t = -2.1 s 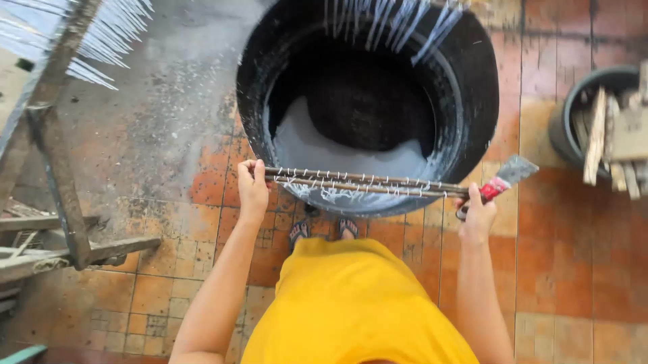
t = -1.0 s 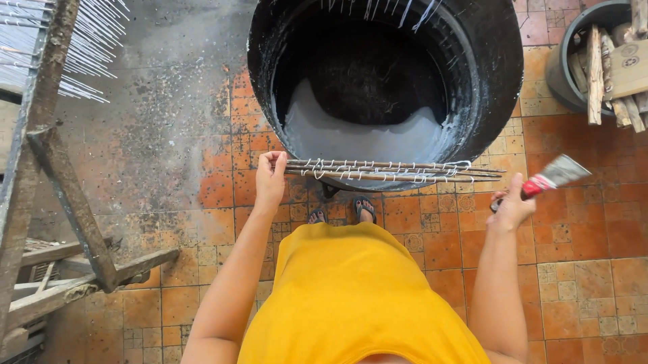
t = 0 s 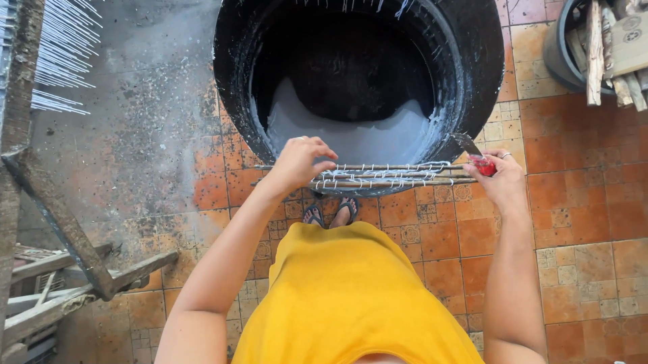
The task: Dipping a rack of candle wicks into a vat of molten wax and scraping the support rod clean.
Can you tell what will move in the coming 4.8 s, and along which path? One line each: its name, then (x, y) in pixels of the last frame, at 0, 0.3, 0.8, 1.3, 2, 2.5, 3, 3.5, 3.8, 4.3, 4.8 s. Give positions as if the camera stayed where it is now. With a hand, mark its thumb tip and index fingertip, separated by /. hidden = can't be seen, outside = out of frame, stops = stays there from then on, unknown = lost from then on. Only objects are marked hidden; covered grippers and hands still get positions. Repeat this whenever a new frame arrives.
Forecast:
scraper with red and wood handle: (478, 160) (484, 153) (492, 146) (496, 106) outside (307, 103) (332, 133) (403, 21) outside (382, 59) (377, 72)
wooden rod with hanging white wicks: hidden hidden (366, 165) (362, 104) outside outside outside (351, 21) outside (355, 60) (354, 76)
left hand: (334, 164)/(334, 159) (372, 170)/(371, 165) (341, 165)/(341, 162) (334, 110)/(330, 110) outside outside outside (325, 24)/(322, 24) outside (338, 61)/(335, 59) (333, 77)/(332, 78)
right hand: (468, 171)/(475, 160) (468, 169)/(473, 157) (471, 159)/(477, 150) (477, 114)/(481, 101) outside (312, 119)/(299, 125) (347, 140)/(331, 148) (400, 28)/(398, 17) (402, 4)/outside (384, 64)/(394, 66) (380, 78)/(386, 78)

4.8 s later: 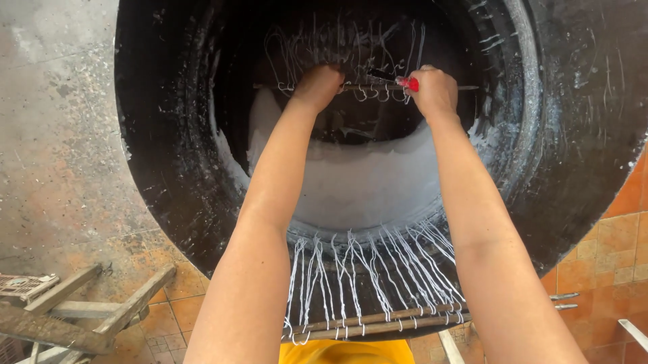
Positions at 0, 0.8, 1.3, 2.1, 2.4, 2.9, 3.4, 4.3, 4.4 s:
scraper with red and wood handle: (401, 81) (407, 87) (402, 91) (618, 63) outside outside outside (629, 284) (644, 282)
wooden rod with hanging white wicks: (364, 87) (371, 96) (368, 96) (406, 90) (412, 180) (405, 239) (399, 231) (361, 247) (372, 239)
left hand: (332, 87)/(332, 89) (345, 99)/(338, 99) (342, 97)/(339, 93) (343, 100)/(330, 84) (336, 206)/(324, 185) (364, 267)/(358, 247) (354, 243)/(353, 218) (484, 281)/(482, 259) (466, 316)/(462, 281)
right hand: (405, 90)/(416, 92) (410, 96)/(416, 94) (404, 97)/(412, 98) (594, 98)/(618, 70) outside outside outside (611, 305)/(615, 275) (617, 309)/(631, 270)

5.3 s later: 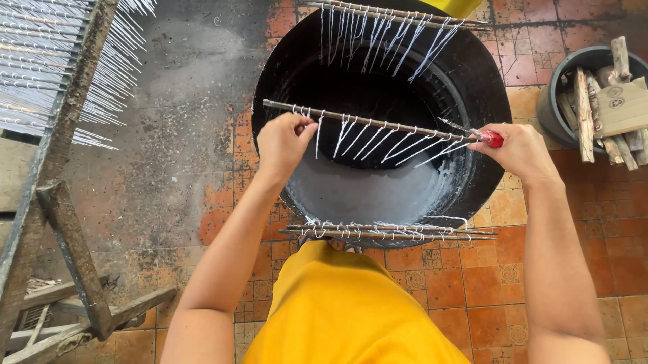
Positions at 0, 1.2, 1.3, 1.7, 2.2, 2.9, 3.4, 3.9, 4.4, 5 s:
scraper with red and wood handle: (480, 135) (484, 145) (485, 145) (486, 144) (491, 139) (481, 149) (441, 158) (424, 164) (411, 153) (385, 154)
wooden rod with hanging white wicks: (379, 123) (383, 125) (383, 125) (383, 125) (388, 134) (408, 113) (420, 102) (423, 88) (420, 88) (409, 72)
left hand: (315, 124)/(311, 125) (337, 131)/(345, 115) (342, 135)/(352, 119) (318, 117)/(324, 99) (295, 122)/(299, 126) (288, 119)/(292, 125) (281, 110)/(287, 118) (283, 99)/(289, 108) stops
right hand: (470, 145)/(480, 143) (473, 156)/(479, 148) (472, 156)/(478, 147) (474, 155)/(481, 147) (482, 151)/(488, 143) (473, 152)/(471, 161) (436, 160)/(443, 168) (422, 169)/(430, 181) (408, 160)/(416, 168) (383, 161)/(389, 166)

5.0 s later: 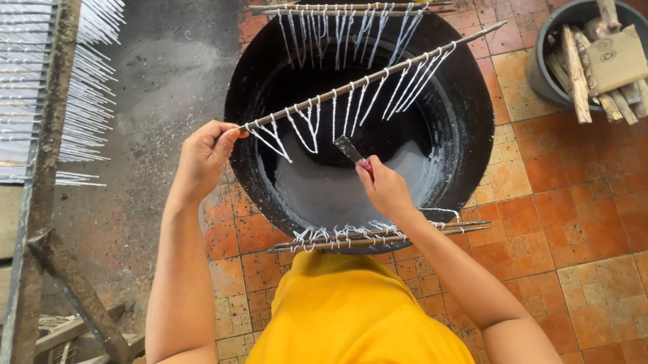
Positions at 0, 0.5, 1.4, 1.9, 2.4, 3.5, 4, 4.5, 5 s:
scraper with red and wood handle: (360, 162) (333, 154) (336, 159) (369, 165) (356, 162) (345, 163) (334, 161) (342, 181) (334, 166)
wooden rod with hanging white wicks: (364, 81) (368, 81) (382, 75) (390, 88) (402, 93) (396, 74) (403, 73) (408, 74) (409, 78)
left hand: (235, 131)/(245, 135) (237, 139)/(248, 144) (251, 136)/(263, 143) (268, 141)/(277, 148) (276, 146)/(284, 153) (278, 129)/(287, 135) (283, 131)/(292, 137) (287, 132)/(296, 139) (290, 134)/(298, 140)
right hand: (358, 170)/(366, 173) (330, 159)/(341, 163) (336, 165)/(347, 164) (367, 172)/(369, 165) (352, 168)/(364, 167) (342, 169)/(350, 167) (333, 169)/(345, 167) (343, 189)/(354, 186) (333, 172)/(343, 170)

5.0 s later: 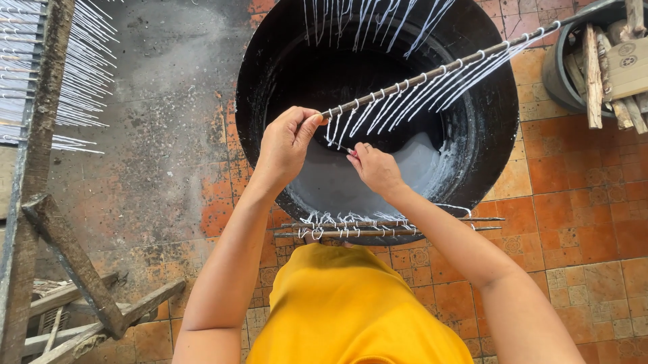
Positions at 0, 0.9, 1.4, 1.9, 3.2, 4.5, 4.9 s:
scraper with red and wood handle: (350, 152) (379, 146) (392, 186) (402, 106) (363, 129) (362, 164) (366, 139)
wooden rod with hanging white wicks: (456, 64) (463, 63) (458, 79) (439, 102) (450, 115) (496, 58) (495, 62)
left hand: (317, 114)/(325, 122) (316, 116)/(324, 123) (316, 119)/(324, 127) (307, 130)/(312, 136) (319, 138)/(323, 144) (328, 95)/(335, 104) (328, 103)/(334, 110)
right hand: (348, 158)/(359, 157) (376, 153)/(386, 155) (400, 205)/(406, 201) (400, 120)/(402, 109) (361, 137)/(362, 127) (360, 170)/(374, 171) (363, 143)/(371, 143)

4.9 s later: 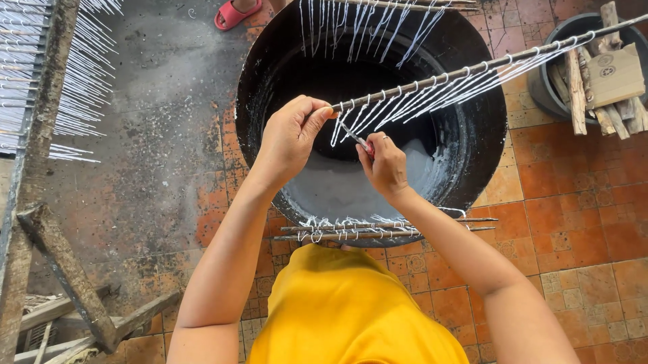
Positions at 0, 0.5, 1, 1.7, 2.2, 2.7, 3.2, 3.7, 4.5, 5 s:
scraper with red and wood handle: (362, 144) (355, 163) (401, 144) (409, 169) (495, 123) (505, 125) (570, 105) (416, 33) outside outside
wooden rod with hanging white wicks: (481, 67) (474, 68) (480, 57) (450, 63) (407, 107) (423, 115) (417, 93) (113, 136) outside outside
left hand: (327, 106)/(333, 113) (325, 103)/(333, 113) (319, 100)/(327, 110) (300, 99)/(308, 106) (286, 132)/(292, 136) (297, 143)/(303, 147) (272, 137)/(282, 141) outside outside outside
right hand: (359, 147)/(368, 147) (356, 168)/(368, 166) (396, 148)/(408, 152) (413, 189)/(424, 183) (457, 115)/(459, 131) (477, 119)/(486, 100) (549, 93)/(563, 73) outside/(360, 7) outside outside

